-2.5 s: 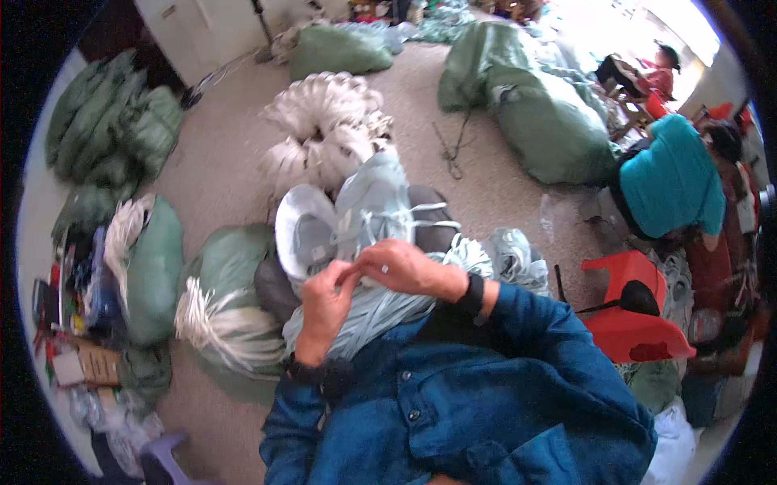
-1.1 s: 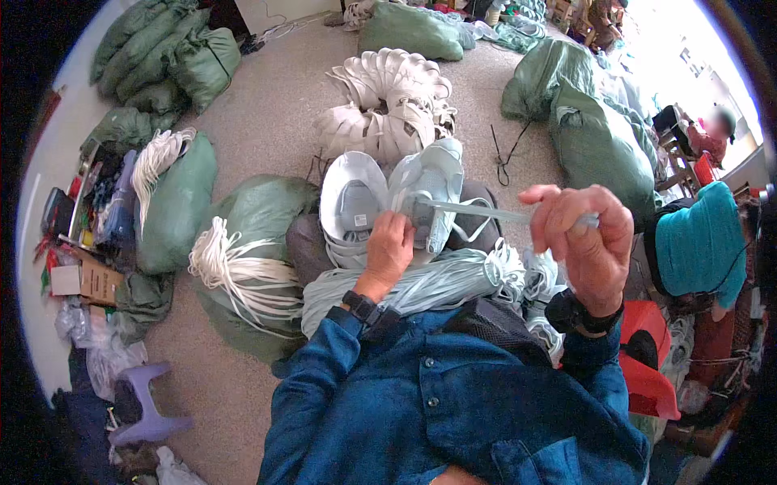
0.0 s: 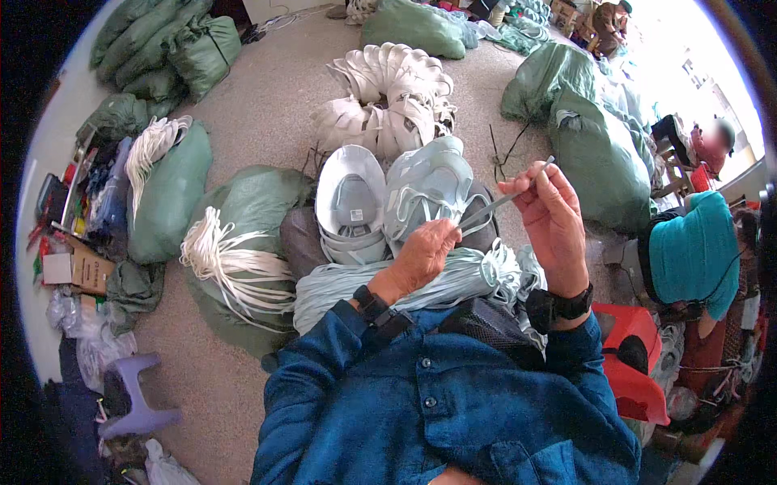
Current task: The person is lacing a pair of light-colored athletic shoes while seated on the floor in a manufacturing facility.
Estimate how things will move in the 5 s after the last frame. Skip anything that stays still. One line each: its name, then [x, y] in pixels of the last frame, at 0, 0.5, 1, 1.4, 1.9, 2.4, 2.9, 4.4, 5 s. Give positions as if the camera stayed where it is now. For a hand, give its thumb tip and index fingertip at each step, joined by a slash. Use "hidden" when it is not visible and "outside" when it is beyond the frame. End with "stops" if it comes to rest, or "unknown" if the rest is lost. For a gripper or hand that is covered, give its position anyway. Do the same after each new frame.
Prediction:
light blue shoelace: [467, 222] [490, 205] [454, 217] [433, 217] [420, 241] [416, 247] [415, 248] [414, 237] [419, 236]
left hand: [458, 238]/[456, 236] [487, 218]/[488, 217] [442, 225]/[438, 232] [446, 235]/[443, 247] [419, 285]/[423, 311] [432, 292]/[429, 309] [431, 293]/[430, 307] [418, 279]/[418, 291] [432, 272]/[431, 287]
right hand: [545, 174]/[534, 175] [528, 178]/[512, 172] [502, 177]/[487, 177] [447, 171]/[456, 160] [455, 164]/[462, 154] [428, 192]/[436, 189] [422, 175]/[422, 172] [405, 144]/[406, 146] [424, 183]/[422, 181]

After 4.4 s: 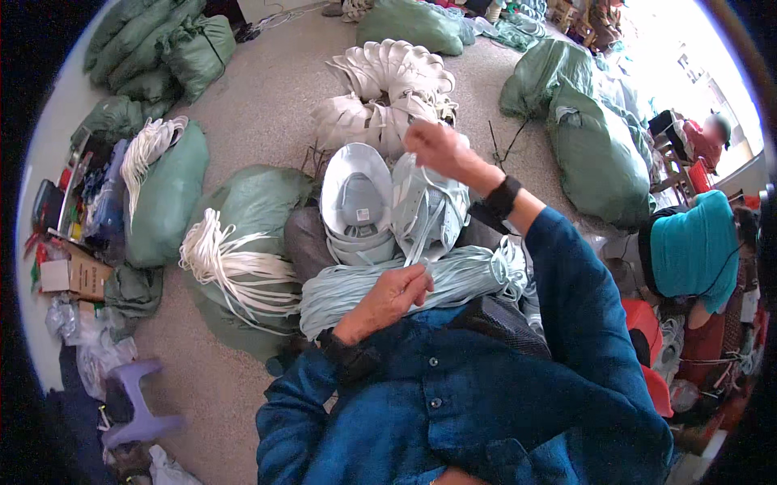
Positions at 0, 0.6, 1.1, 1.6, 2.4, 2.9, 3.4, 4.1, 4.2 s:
light blue shoelace: [422, 236] [427, 235] [420, 234] [430, 230] [427, 279] [428, 252] [437, 303] [449, 306] [450, 308]
left hand: [428, 279]/[427, 291] [443, 272]/[441, 286] [431, 271]/[431, 285] [447, 261]/[442, 265] [407, 326]/[401, 351] [427, 297]/[432, 323] [403, 370]/[404, 398] [452, 419]/[442, 423] [455, 419]/[446, 422]
right hand: [411, 142]/[412, 144] [430, 182]/[427, 179] [408, 161]/[410, 162] [458, 275]/[448, 274] [437, 162]/[449, 155] [446, 181]/[441, 168] [428, 160]/[435, 151] [462, 237]/[459, 237] [461, 243]/[458, 243]

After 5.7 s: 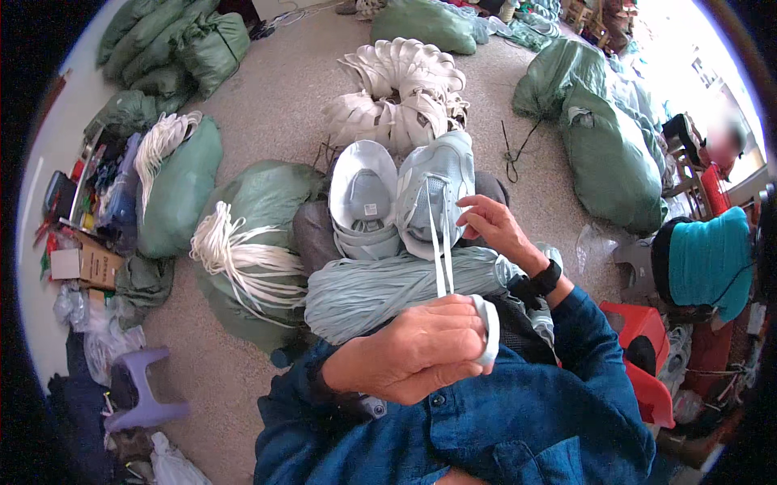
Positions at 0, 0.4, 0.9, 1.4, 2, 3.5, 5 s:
light blue shoelace: [444, 273] [461, 263] [483, 236] [624, 202] [584, 132] [416, 275] [437, 209]
left hand: [481, 376]/[469, 369] [524, 345]/[513, 352] [550, 300]/[537, 309] [637, 185]/[607, 209] [657, 91]/[637, 130] [429, 100]/[441, 105] [450, 235]/[446, 254]
right hand: [470, 217]/[461, 211] [453, 216]/[438, 185] [443, 176]/[442, 184] [440, 205]/[432, 175] [521, 163]/[495, 131] [425, 331]/[409, 327] [435, 194]/[424, 203]

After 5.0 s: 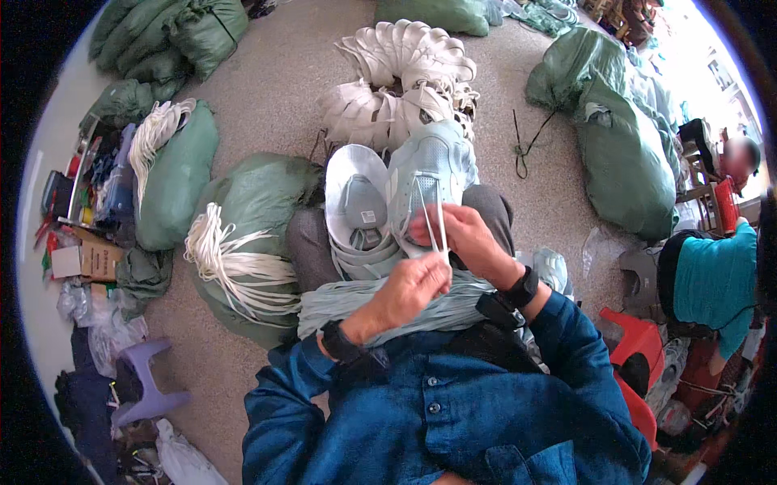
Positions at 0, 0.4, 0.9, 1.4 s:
light blue shoelace: [435, 230] [405, 205] [412, 195] [465, 207]
left hand: [447, 265]/[442, 282] [359, 229]/[370, 247] [332, 196]/[326, 208] [426, 239]/[418, 223]
right hand: [433, 211]/[421, 218] [445, 216]/[442, 209] [473, 213]/[468, 214] [568, 222]/[557, 228]

